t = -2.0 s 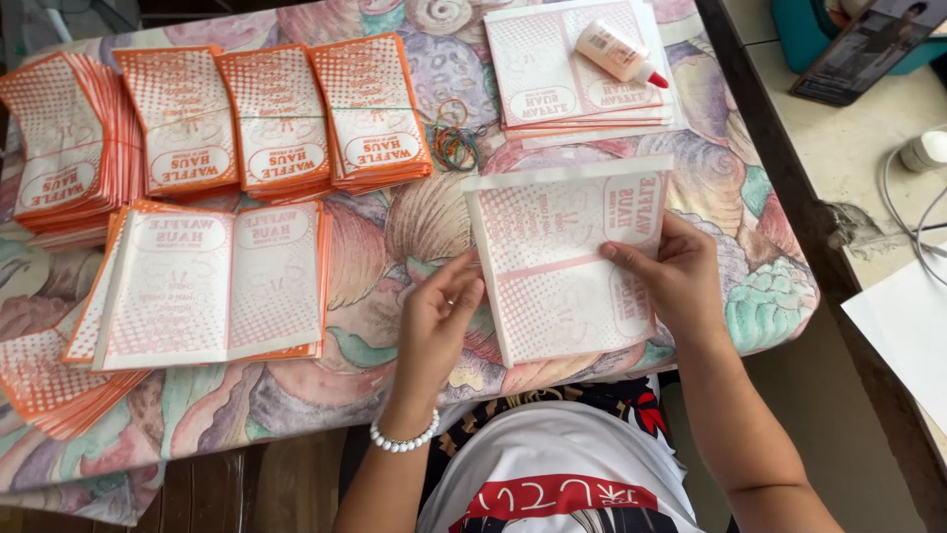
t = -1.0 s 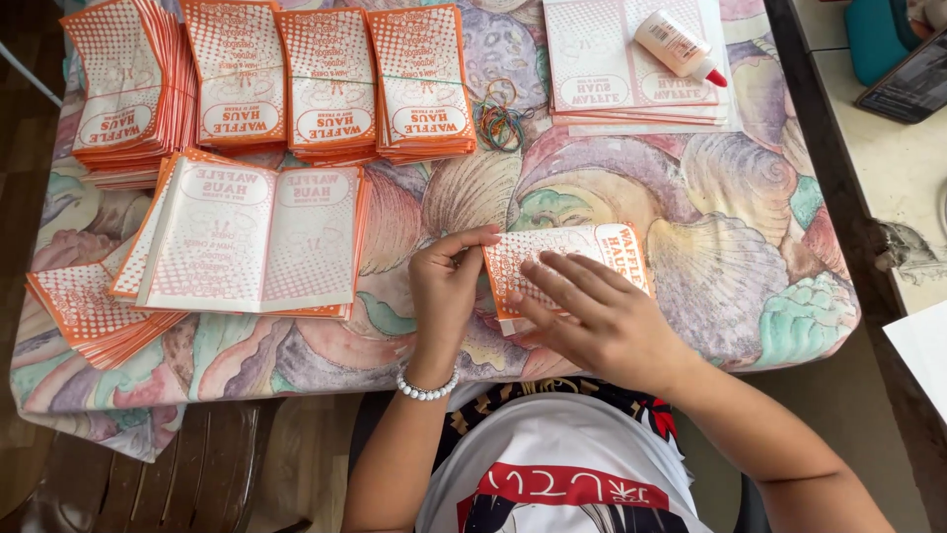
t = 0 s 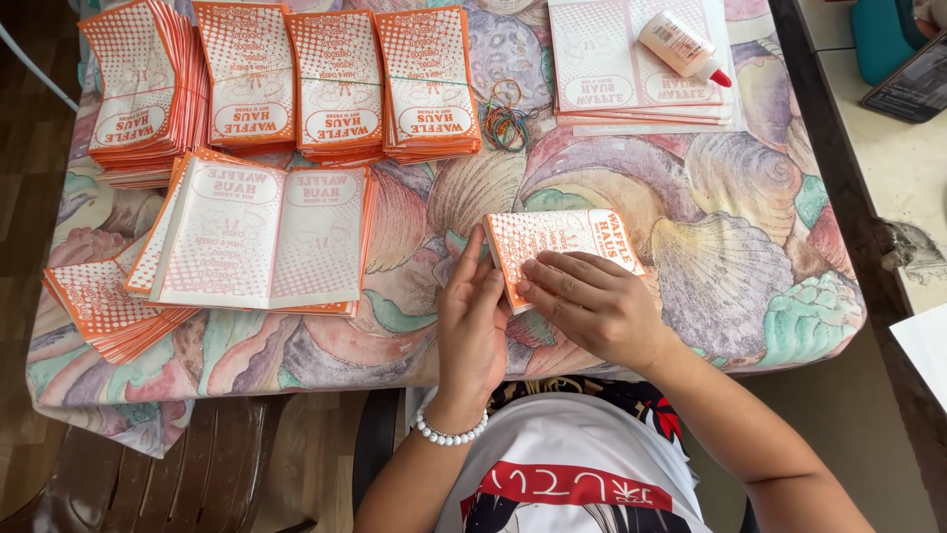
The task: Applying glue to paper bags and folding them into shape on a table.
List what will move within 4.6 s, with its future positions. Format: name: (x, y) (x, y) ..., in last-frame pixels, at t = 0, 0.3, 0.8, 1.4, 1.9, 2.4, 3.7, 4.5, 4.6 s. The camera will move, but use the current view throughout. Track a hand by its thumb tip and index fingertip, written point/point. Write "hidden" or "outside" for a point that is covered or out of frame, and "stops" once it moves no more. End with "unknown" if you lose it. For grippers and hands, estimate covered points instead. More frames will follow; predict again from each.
orange and white printed paper bag: (562, 258) (545, 280) (556, 305) (586, 336) (583, 314) (589, 212) (597, 264) stops
left hand: (499, 274)/(476, 227) (541, 326)/(529, 294) (548, 324)/(538, 289) (513, 343)/(501, 339) (499, 319)/(492, 309) (471, 231)/(470, 194) (535, 305)/(534, 258) (530, 316)/(553, 257) (530, 315)/(552, 256)
right hand: (530, 302)/(517, 290) (545, 312)/(541, 304) (559, 301)/(554, 296) (579, 283)/(583, 276) (578, 258)/(581, 253) (590, 179)/(587, 181) (548, 316)/(541, 314) (583, 299)/(577, 289) (582, 295)/(574, 278)

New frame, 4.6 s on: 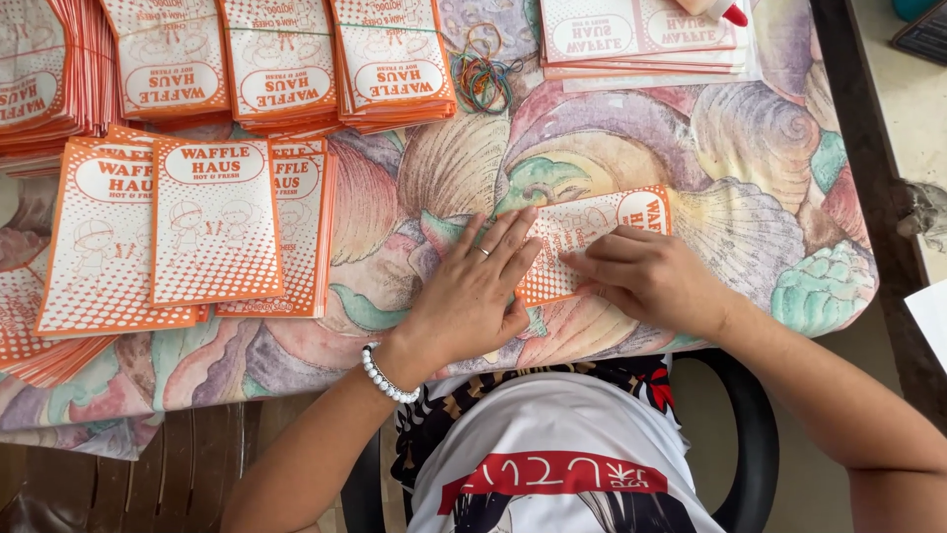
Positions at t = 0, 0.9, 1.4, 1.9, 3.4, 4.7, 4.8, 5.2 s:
orange and white printed paper bag: (592, 244) (585, 245) (590, 244) (575, 248) (438, 288) (229, 251) (227, 249) (329, 237)
loose stack of folded orange and white paper bags: (192, 228) (192, 228) (192, 228) (192, 228) (250, 226) (265, 250) (268, 250) (296, 247)
left hand: (518, 305)/(541, 238) (512, 307)/(538, 243) (515, 305)/(541, 243) (499, 289)/(503, 231) (164, 296)/(151, 287) (202, 300)/(154, 261) (211, 300)/(157, 260) (275, 319)/(249, 300)
right hand: (575, 283)/(566, 264) (633, 247)/(637, 214) (582, 266)/(568, 220) (609, 216)/(598, 192) (432, 254)/(429, 251) (215, 210)/(220, 216) (213, 207)/(221, 211) (332, 141)/(329, 143)

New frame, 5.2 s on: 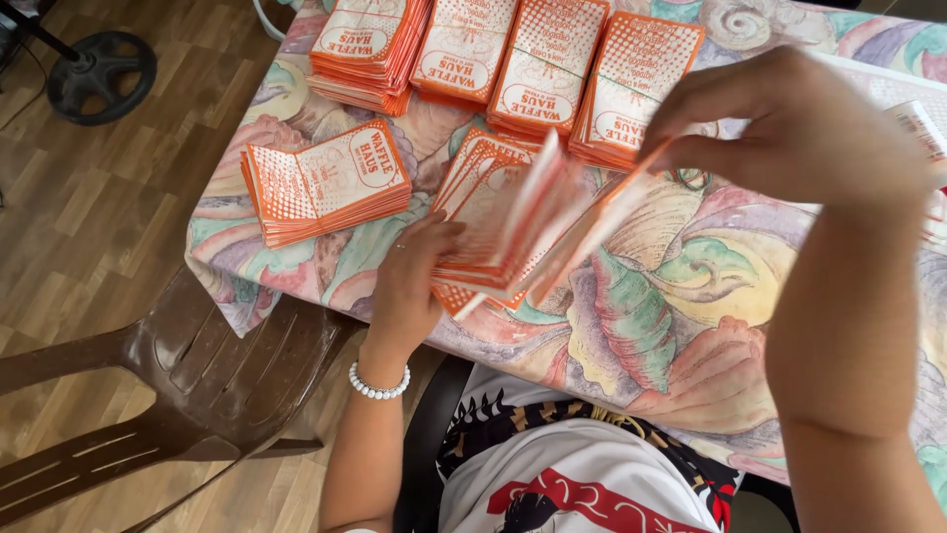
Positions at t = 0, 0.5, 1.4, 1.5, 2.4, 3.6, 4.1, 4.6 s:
orange and white printed paper bag: (599, 222) (518, 243) hidden hidden hidden hidden hidden hidden
loose stack of folded orange and white paper bags: (500, 222) (508, 242) (513, 262) (496, 232) (510, 220) (504, 207) (501, 220) (475, 214)
left hand: (474, 269)/(462, 245) (432, 284)/(449, 234) (468, 261)/(418, 197) (413, 223)/(399, 181) (490, 281)/(432, 210) (476, 268)/(446, 227) (473, 260)/(455, 246) (519, 269)/(422, 209)
right hand: (654, 155)/(645, 156) (513, 241)/(439, 185) (516, 233)/(492, 206) (516, 203)/(474, 172) (509, 234)/(442, 211) (565, 213)/(556, 106) (542, 203)/(532, 154) (485, 166)/(478, 144)

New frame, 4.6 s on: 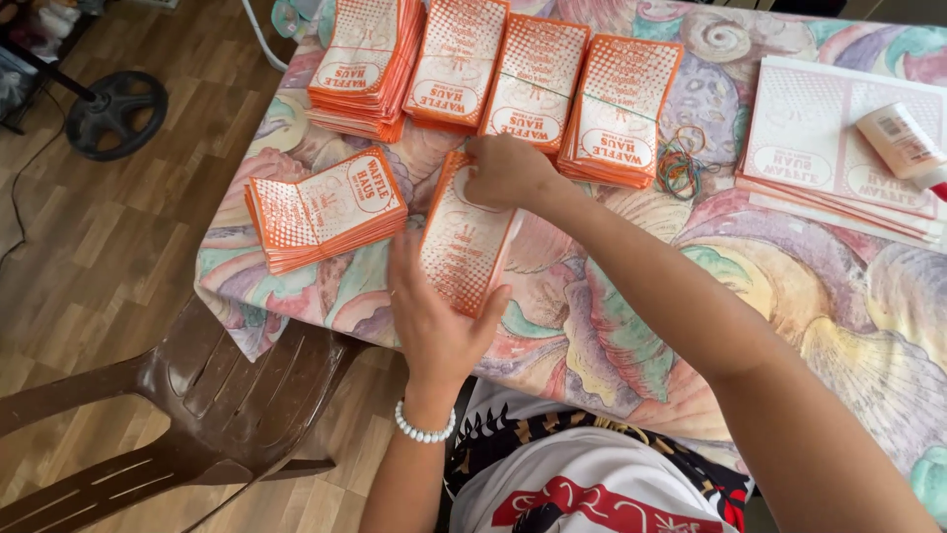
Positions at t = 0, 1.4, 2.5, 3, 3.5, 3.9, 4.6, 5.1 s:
left hand: (508, 285)/(412, 233) (502, 275)/(448, 245) (499, 294)/(447, 247) (486, 287)/(437, 236) (497, 271)/(449, 241) (495, 274)/(448, 239) (750, 216)/(738, 176) (783, 191)/(782, 179)
right hand: (476, 186)/(469, 165) (504, 231)/(499, 226) (506, 225)/(420, 224) (510, 214)/(414, 201) (531, 219)/(483, 212) (575, 214)/(538, 196) (804, 184)/(793, 178) (832, 162)/(842, 158)

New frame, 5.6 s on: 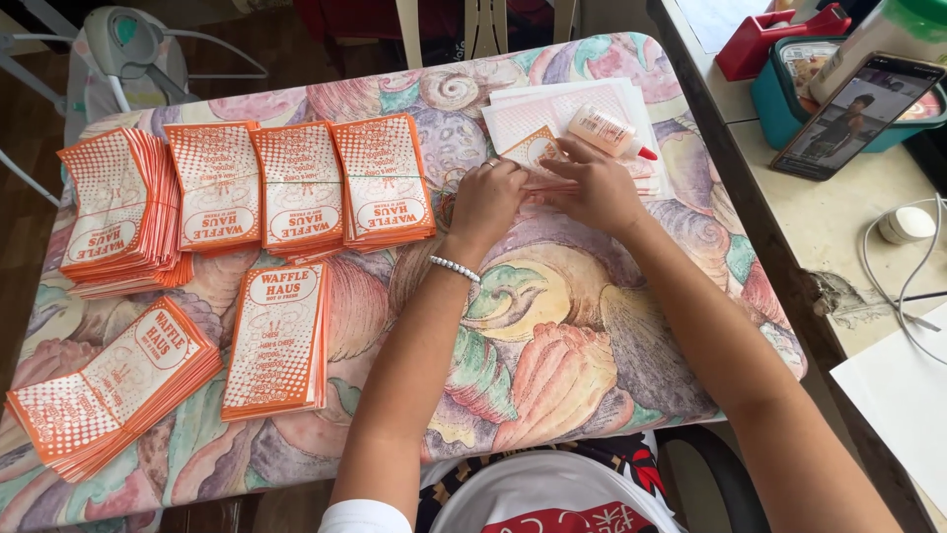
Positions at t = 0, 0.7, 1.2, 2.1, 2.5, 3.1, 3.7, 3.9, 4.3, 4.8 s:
small batch of unfolded printed paper sheets: (562, 133) (560, 135) (553, 133) (550, 136) (541, 144) (544, 192) (501, 246) (491, 266) (508, 261) (505, 248)
glue bottle with red cap: (608, 133) (608, 133) (608, 133) (608, 133) (608, 133) (593, 151) (603, 146) stops
left hand: (525, 194)/(522, 187) (520, 182)/(525, 181) (522, 177)/(528, 178) (500, 134)/(493, 148) (488, 123)/(490, 167) (499, 163)/(492, 160) (446, 235)/(440, 223) (433, 265)/(407, 234) (414, 258)/(423, 240) (408, 259)/(412, 243)
right hand: (546, 199)/(544, 164) (565, 150)/(565, 148) (557, 163)/(559, 157) (557, 159)/(555, 154) (552, 190)/(544, 187) (584, 169)/(596, 119) (622, 289)/(582, 126) (542, 250)/(569, 181) (545, 245)/(571, 205) (554, 239)/(610, 168)

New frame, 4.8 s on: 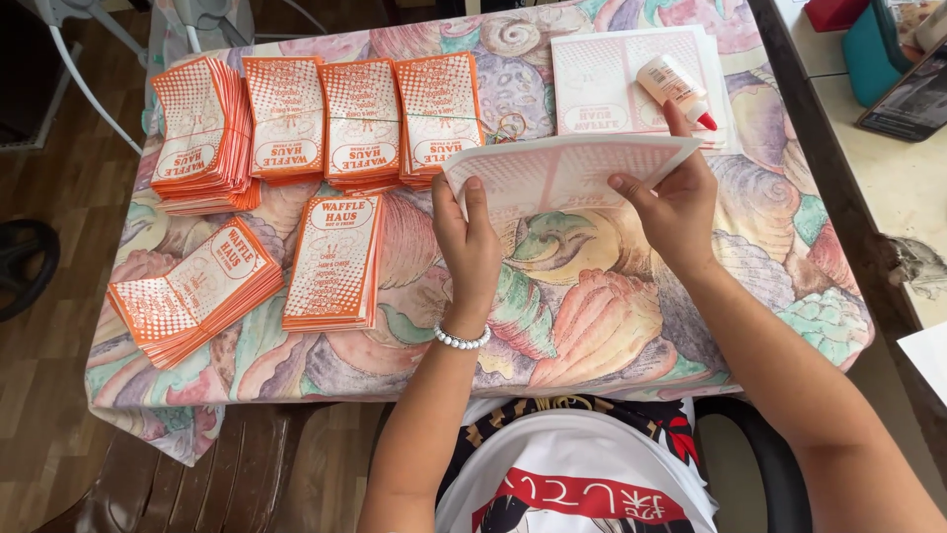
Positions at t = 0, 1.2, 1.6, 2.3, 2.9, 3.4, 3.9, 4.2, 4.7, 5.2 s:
small batch of unfolded printed paper sheets: (562, 178) (566, 169) (567, 168) (566, 170) (556, 166) (562, 169) (565, 164) (557, 171) (526, 260) (557, 266)
left hand: (466, 182)/(470, 169) (464, 181)/(474, 172) (462, 185)/(473, 173) (463, 187)/(473, 171) (455, 184)/(468, 171) (459, 179)/(471, 172) (462, 178)/(474, 168) (463, 177)/(476, 183) (456, 185)/(466, 207) (481, 194)/(485, 183)
right hand: (612, 176)/(681, 99) (620, 166)/(651, 136) (617, 172)/(638, 160) (622, 170)/(640, 156) (609, 170)/(625, 161) (612, 168)/(624, 164) (609, 167)/(623, 165) (617, 164)/(644, 129) (562, 145)/(572, 103) (526, 198)/(541, 172)

